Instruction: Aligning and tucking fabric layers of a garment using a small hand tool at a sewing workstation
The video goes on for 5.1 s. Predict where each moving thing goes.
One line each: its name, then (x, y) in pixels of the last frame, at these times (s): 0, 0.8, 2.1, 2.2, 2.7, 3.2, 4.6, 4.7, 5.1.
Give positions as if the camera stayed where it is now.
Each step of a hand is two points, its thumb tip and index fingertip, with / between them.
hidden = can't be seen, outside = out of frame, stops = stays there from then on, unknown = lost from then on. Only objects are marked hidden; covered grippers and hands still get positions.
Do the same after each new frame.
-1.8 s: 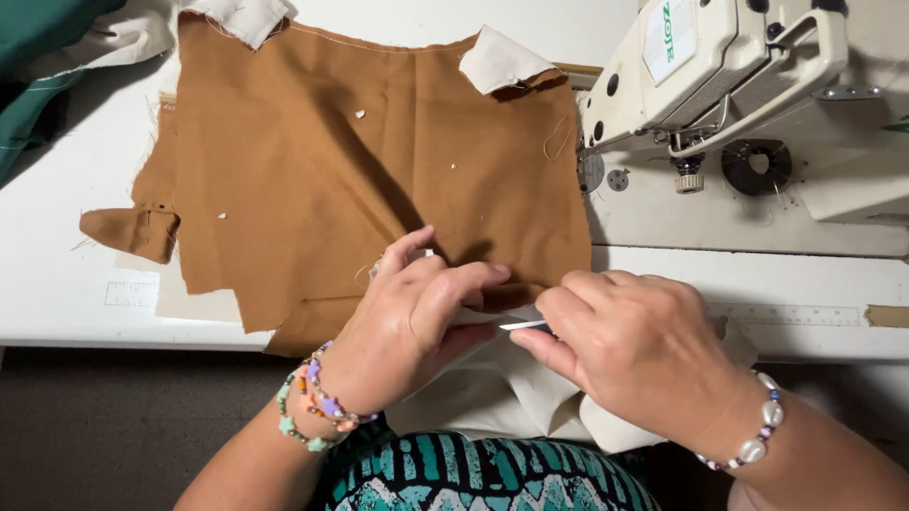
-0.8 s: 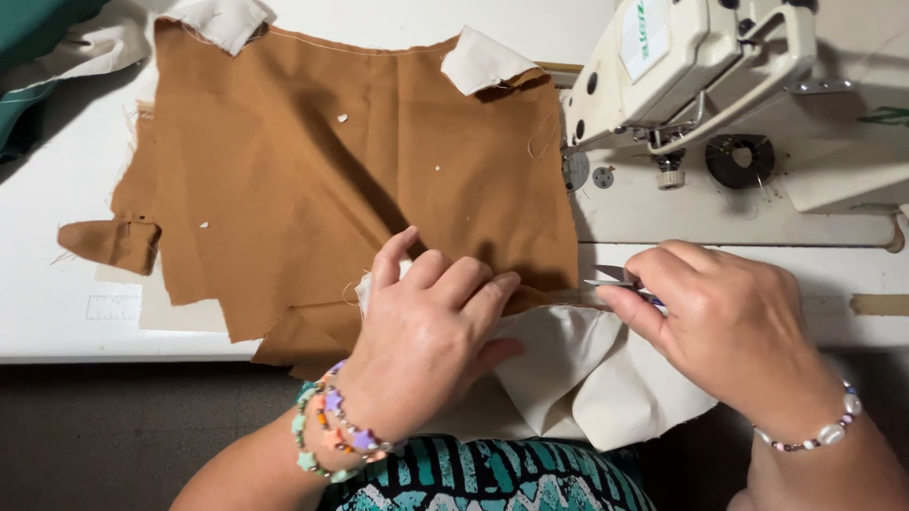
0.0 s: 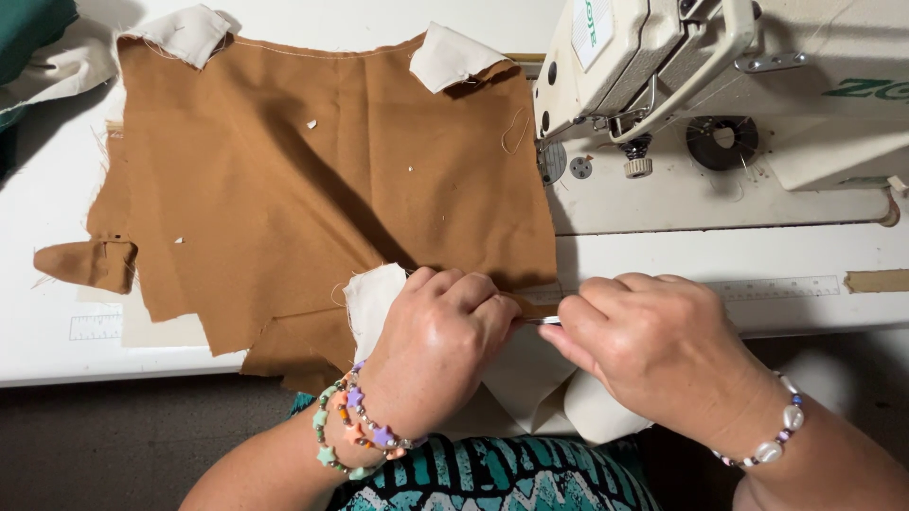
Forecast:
small thread snips with blue handle: (548, 321) (593, 317) (608, 312) (613, 314) (621, 318) (616, 322) (564, 330) (565, 330) (586, 328)
brown garment panel with cream lining: (508, 372) (530, 374) (550, 374) (553, 374) (557, 380) (516, 382) (521, 397) stops
left hand: (511, 304)/(498, 323) (530, 323)/(533, 313) (579, 309)/(568, 311) (576, 308)/(557, 316) (589, 316)/(568, 327) (512, 322)/(507, 322) (525, 349)/(526, 339) (525, 349)/(527, 339) (544, 348)/(549, 325)
right hand: (546, 323)/(596, 341) (587, 325)/(633, 331) (601, 321)/(654, 332) (606, 322)/(656, 334) (613, 331)/(664, 338) (587, 335)/(602, 320) (555, 344)/(612, 340) (554, 347)/(609, 340) (577, 340)/(629, 335)

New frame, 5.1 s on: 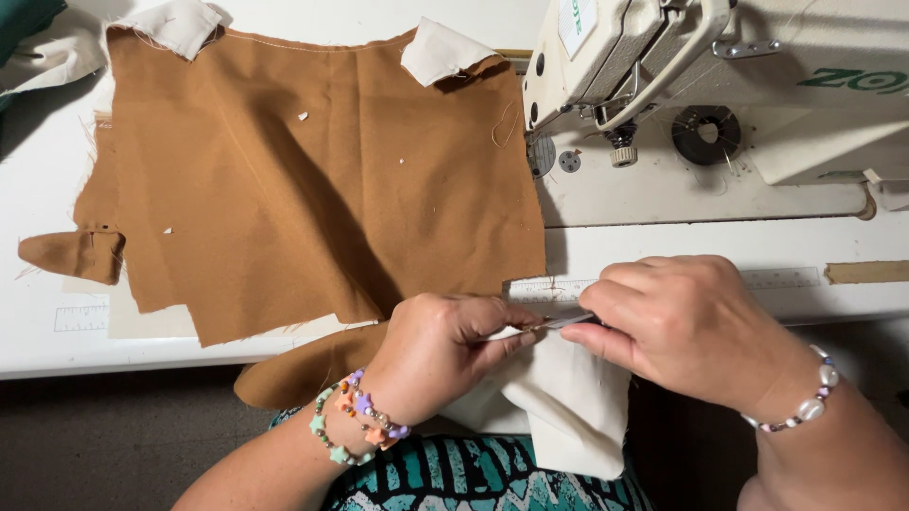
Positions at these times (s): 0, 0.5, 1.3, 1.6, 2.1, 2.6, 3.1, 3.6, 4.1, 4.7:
small thread snips with blue handle: (574, 319) (564, 324) (578, 319) (573, 321) (593, 320) (568, 319) (565, 320) (562, 321) (580, 309) (575, 324)
left hand: (532, 339)/(537, 317) (525, 338)/(529, 333) (526, 336)/(525, 330) (529, 338)/(525, 333) (534, 342)/(532, 334) (524, 332)/(520, 329) (524, 335)/(520, 328) (523, 332)/(520, 324) (520, 332)/(520, 332) (522, 330)/(512, 322)
right hand: (565, 332)/(616, 325) (556, 339)/(602, 324) (565, 334)/(598, 316) (558, 336)/(593, 321) (567, 334)/(592, 311) (554, 332)/(584, 315) (549, 334)/(583, 317) (546, 332)/(588, 323) (559, 323)/(583, 306) (555, 341)/(586, 321)

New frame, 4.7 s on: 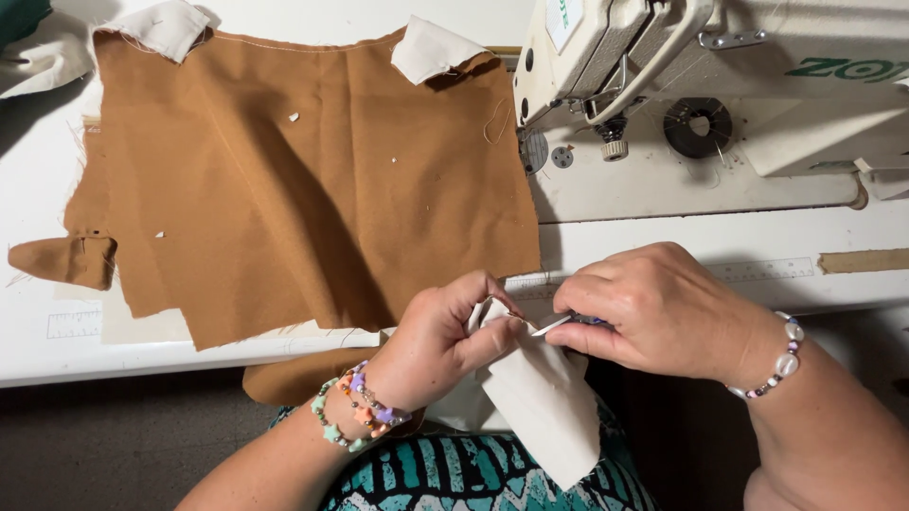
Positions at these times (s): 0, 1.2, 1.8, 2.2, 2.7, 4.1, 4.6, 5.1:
small thread snips with blue handle: (568, 319) (565, 337) (591, 321) (587, 331) (588, 339) (549, 344) (606, 300) (570, 279)
brown garment panel with cream lining: (500, 389) (491, 395) (490, 396) (489, 392) (498, 406) (490, 415) (493, 401) (497, 372)
left hand: (516, 327)/(505, 319) (512, 340)/(484, 328) (502, 327)/(481, 321) (475, 322)/(472, 328) (526, 360)/(522, 353) (505, 362)/(505, 357) (525, 342)/(528, 337) (490, 301)/(494, 310)
right hand: (548, 337)/(579, 316) (546, 354)/(571, 336) (556, 346)/(573, 315) (551, 364)/(552, 327) (537, 371)/(550, 340) (541, 348)/(589, 327) (582, 319)/(601, 295) (585, 275)/(555, 284)

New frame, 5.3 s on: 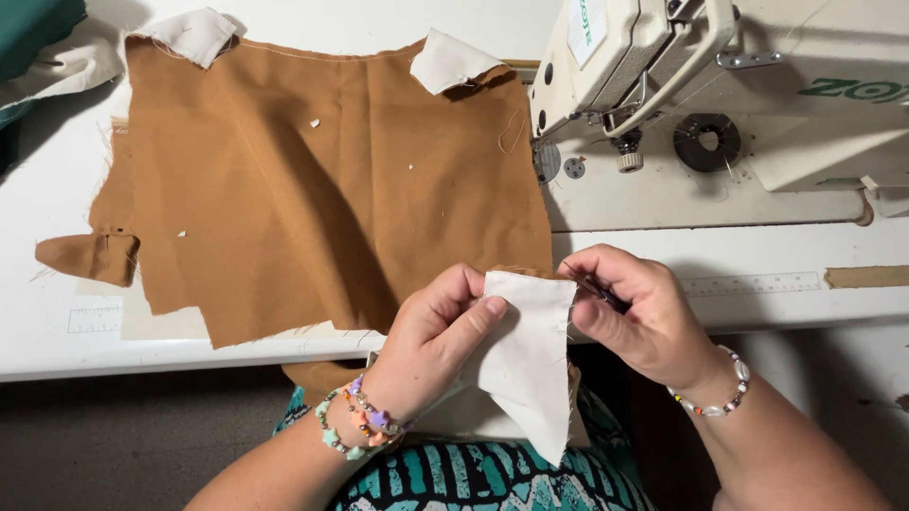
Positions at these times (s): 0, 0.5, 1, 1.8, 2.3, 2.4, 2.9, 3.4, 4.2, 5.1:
small thread snips with blue handle: (598, 291) (618, 246) (562, 237) (477, 225) (424, 132) (469, 162) (714, 296) (632, 310) (592, 317) hidden
brown garment panel with cream lining and side tab: (332, 190) (332, 190) (332, 190) (319, 198) (295, 206) (294, 203) (333, 269) (402, 228) (376, 239) (379, 234)
brown garment panel with cream lining: (504, 376) (507, 371) (507, 357) (519, 389) stops
left hand: (509, 303)/(507, 317) (521, 329)/(505, 307) (468, 356)/(466, 291) (374, 317)/(363, 287) (159, 255)/(97, 241) (137, 269)/(79, 253) (75, 265)/(82, 254) (70, 187)/(74, 233) (527, 306)/(522, 309) (532, 325)/(511, 329)
right hand: (570, 300)/(554, 284) (596, 246)/(587, 260) (706, 206)/(711, 202) (471, 222)/(458, 204) (417, 119)/(404, 81) (440, 133)/(437, 110) (649, 243)/(662, 249) (591, 297)/(596, 274) (594, 323)/(575, 304) (542, 330)/(553, 336)

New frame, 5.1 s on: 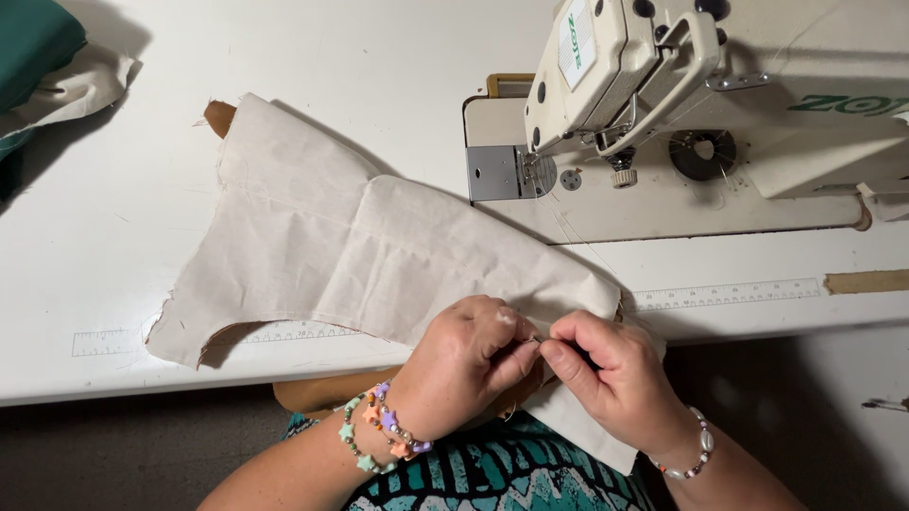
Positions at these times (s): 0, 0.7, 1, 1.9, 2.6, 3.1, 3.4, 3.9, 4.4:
small thread snips with blue handle: hidden (591, 344) (551, 332) (622, 302) (671, 280) (754, 262) (720, 264) (561, 306) (511, 315)
brown garment panel with cream lining and side tab: (384, 255) (382, 256) (380, 256) (382, 254) (385, 253) (425, 246) (471, 274) (485, 256) (487, 253)
left hand: (538, 344)/(516, 348) (532, 344)/(529, 338) (527, 339)/(526, 335) (542, 352)/(541, 343) (432, 307)/(446, 279) (253, 336)/(257, 318) (357, 334)/(369, 325) (477, 321)/(484, 318) (482, 329)/(495, 317)
right hand: (547, 347)/(558, 353) (548, 347)/(555, 320) (553, 348)/(544, 323) (563, 343)/(552, 347) (633, 276)/(639, 257) (704, 252)/(721, 229) (684, 246)/(711, 245) (539, 317)/(539, 285) (503, 331)/(510, 307)

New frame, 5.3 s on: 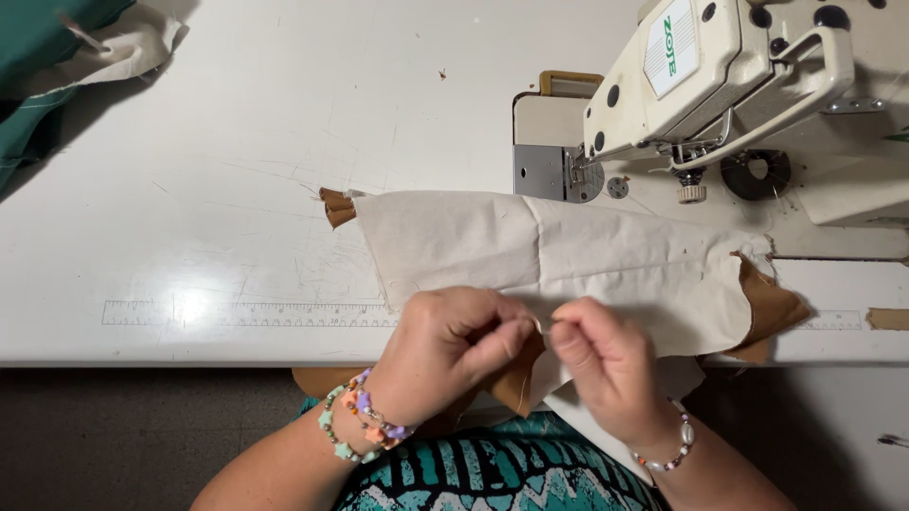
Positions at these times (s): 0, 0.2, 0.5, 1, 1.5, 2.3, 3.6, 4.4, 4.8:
small thread snips with blue handle: (583, 338) (590, 342) (564, 338) (520, 317) (518, 320) (543, 320) hidden hidden hidden
left hand: (525, 330)/(526, 328) (495, 306)/(505, 297) (520, 357)/(515, 324) (487, 313)/(484, 311) (499, 326)/(505, 322) (468, 304)/(476, 304) (493, 319)/(499, 312) (502, 317)/(502, 317) (521, 356)/(508, 305)
right hand: (557, 330)/(551, 348) (536, 357)/(551, 310) (510, 352)/(538, 306) (523, 333)/(514, 320) (519, 335)/(511, 327) (535, 334)/(523, 316) (519, 356)/(546, 367) (532, 363)/(567, 368) (537, 362)/(583, 366)

